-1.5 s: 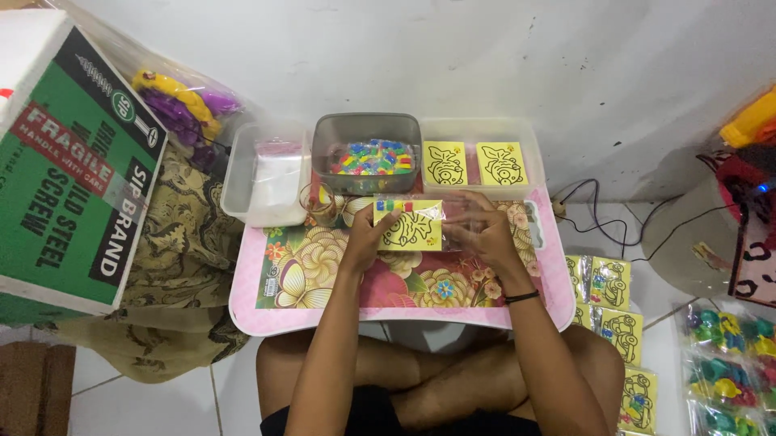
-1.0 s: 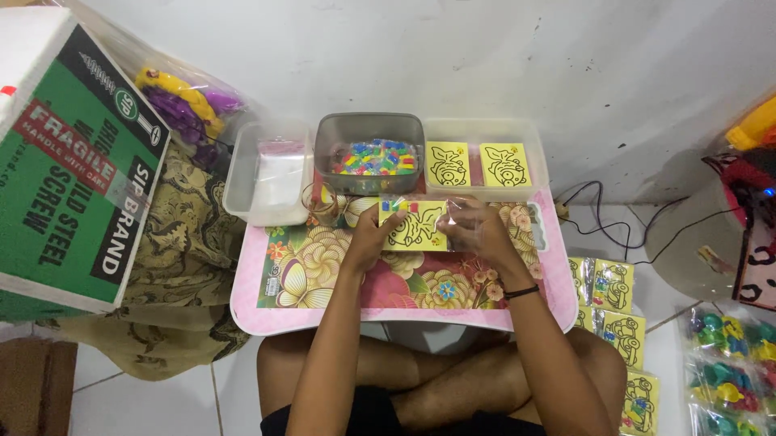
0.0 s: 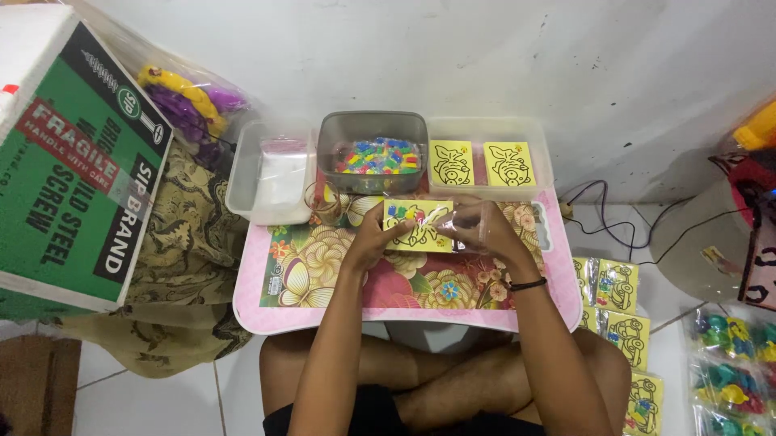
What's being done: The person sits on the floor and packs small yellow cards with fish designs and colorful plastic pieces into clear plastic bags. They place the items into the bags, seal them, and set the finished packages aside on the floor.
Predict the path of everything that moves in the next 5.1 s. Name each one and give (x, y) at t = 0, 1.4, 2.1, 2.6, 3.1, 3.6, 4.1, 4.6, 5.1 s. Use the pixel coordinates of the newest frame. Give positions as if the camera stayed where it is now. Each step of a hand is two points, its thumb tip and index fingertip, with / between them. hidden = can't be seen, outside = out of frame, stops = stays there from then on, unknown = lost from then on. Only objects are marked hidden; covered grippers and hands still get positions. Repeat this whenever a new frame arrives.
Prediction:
left hand: (418, 223)/(410, 212) (419, 223)/(410, 210) (423, 232)/(412, 209) (422, 229)/(410, 203) (422, 229)/(411, 204) (424, 233)/(414, 206) (417, 217)/(403, 199) (424, 218)/(423, 203) (420, 218)/(417, 197)
right hand: (428, 230)/(439, 231) (445, 218)/(451, 192) (438, 227)/(441, 220) (445, 228)/(444, 222) (455, 215)/(431, 224) (459, 210)/(425, 217) (449, 226)/(472, 190) (455, 217)/(497, 176) (446, 235)/(462, 180)

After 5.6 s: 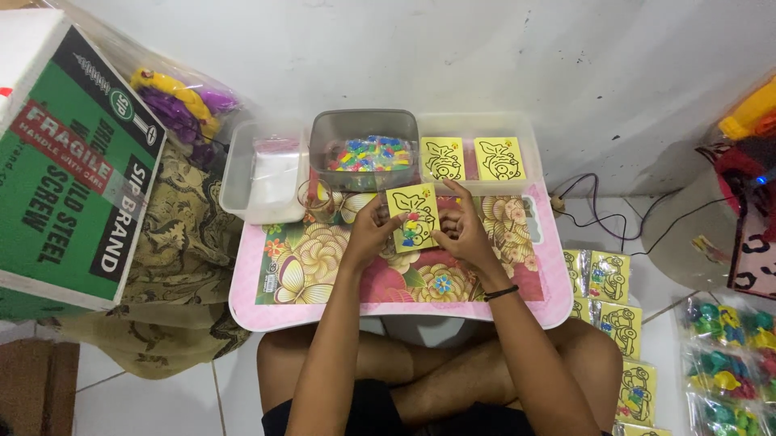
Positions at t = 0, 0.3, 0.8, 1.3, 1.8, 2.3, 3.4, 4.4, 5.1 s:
bagged yellow fish card with colorful pieces: (413, 218) (420, 226) (419, 231) (422, 232) (425, 237) (427, 237) (427, 231) (512, 238) (677, 314)
left hand: (410, 215)/(407, 195) (415, 225)/(412, 207) (407, 216)/(405, 221) (396, 207)/(386, 197) (397, 206)/(403, 207) (400, 207)/(406, 212) (400, 210)/(403, 211) (396, 208)/(397, 213) (395, 211)/(398, 215)
right hand: (433, 234)/(447, 180) (446, 217)/(455, 179) (441, 221)/(450, 182) (446, 220)/(448, 189) (448, 219)/(446, 203) (446, 210)/(445, 204) (441, 213)/(449, 201) (537, 215)/(540, 209) (717, 303)/(723, 302)

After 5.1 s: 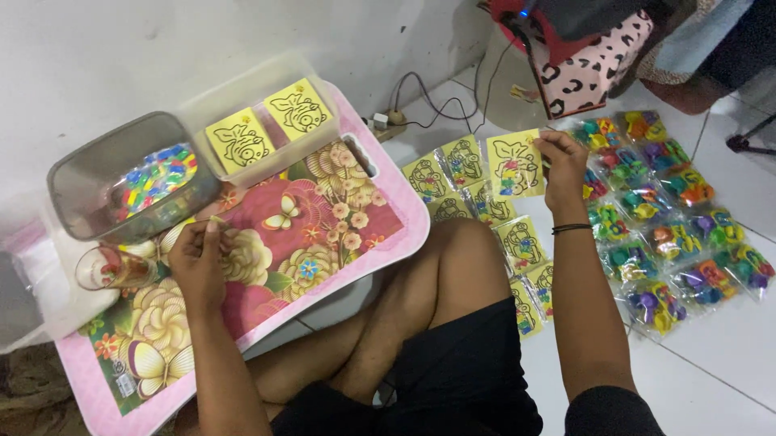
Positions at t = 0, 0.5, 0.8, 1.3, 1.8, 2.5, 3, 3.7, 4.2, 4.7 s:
bagged yellow fish card with colorful pieces: (514, 165) (512, 185) (514, 186) (482, 150) (470, 155) (459, 153) (458, 153) (464, 156) stops
left hand: (214, 223)/(220, 224) (209, 224)/(216, 230) (209, 225)/(216, 231) (207, 225)/(215, 230) (202, 225)/(210, 229) stops
right hand: (533, 140)/(537, 137) (525, 166)/(530, 165) (533, 172)/(540, 160) (497, 135)/(498, 131) (480, 140)/(480, 137) (457, 173)/(451, 149) (450, 163)/(454, 148) (415, 197)/(414, 194) (420, 197)/(412, 199) (418, 189)/(415, 180)

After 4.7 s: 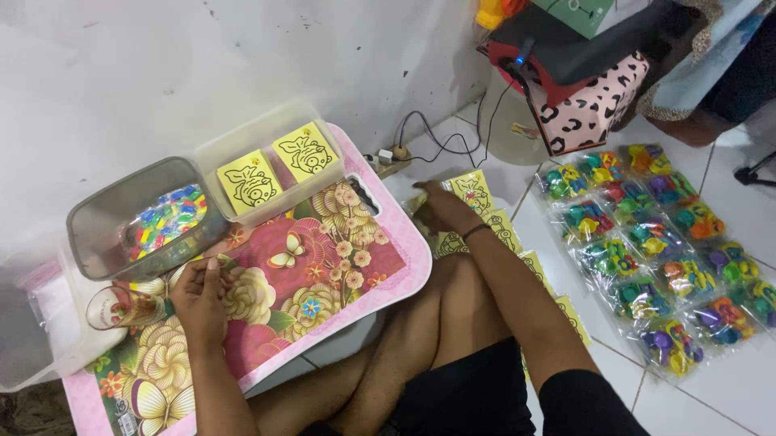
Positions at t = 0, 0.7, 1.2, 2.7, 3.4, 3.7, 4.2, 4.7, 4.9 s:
clear plastic bag: hidden hidden hidden hidden (96, 293) (43, 298) (228, 264) (267, 266) (252, 273)
left hand: (210, 261)/(219, 263) (213, 260)/(223, 261) (217, 260)/(225, 261) (100, 287)/(100, 292) (107, 298)/(104, 298) outside/(4, 285) (211, 284)/(213, 277) (244, 281)/(243, 276) (215, 292)/(186, 270)
right hand: (424, 222)/(422, 213) (448, 202)/(453, 182) (379, 146)/(382, 117) (261, 246)/(279, 244) (259, 251)/(278, 248) (260, 247)/(278, 246) (290, 207)/(287, 228) (268, 254)/(263, 243) (271, 238)/(268, 230)

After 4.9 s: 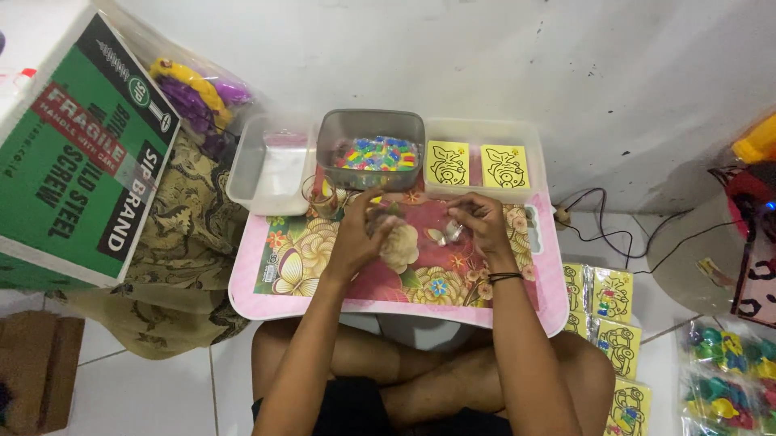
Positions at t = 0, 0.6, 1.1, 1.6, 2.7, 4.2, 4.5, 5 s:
left hand: (396, 220)/(382, 192) (395, 212)/(396, 212) (392, 212)/(392, 217) (390, 213)/(386, 223) (396, 217)/(395, 220) (394, 219)/(396, 222) (396, 219)/(396, 224) (387, 215)/(387, 220)
right hand: (447, 210)/(447, 202) (450, 198)/(445, 202) (457, 196)/(449, 198) (454, 199)/(448, 216) (444, 211)/(438, 237) (469, 198)/(452, 187) (475, 195)/(458, 188) (508, 172)/(510, 165)

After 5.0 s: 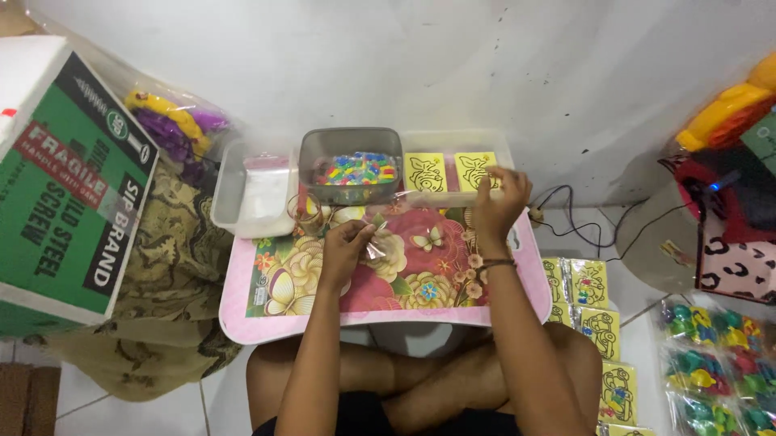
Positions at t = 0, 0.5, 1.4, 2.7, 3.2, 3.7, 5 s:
yellow fish card: (475, 170) (470, 163) (478, 190) (453, 231) (447, 235) (449, 235) (448, 243)
right hand: (483, 178)/(484, 172) (451, 167)/(471, 169) (491, 195)/(483, 190) (461, 230)/(474, 198) (456, 232)/(467, 199) (454, 223)/(470, 186) (443, 233)/(471, 188)

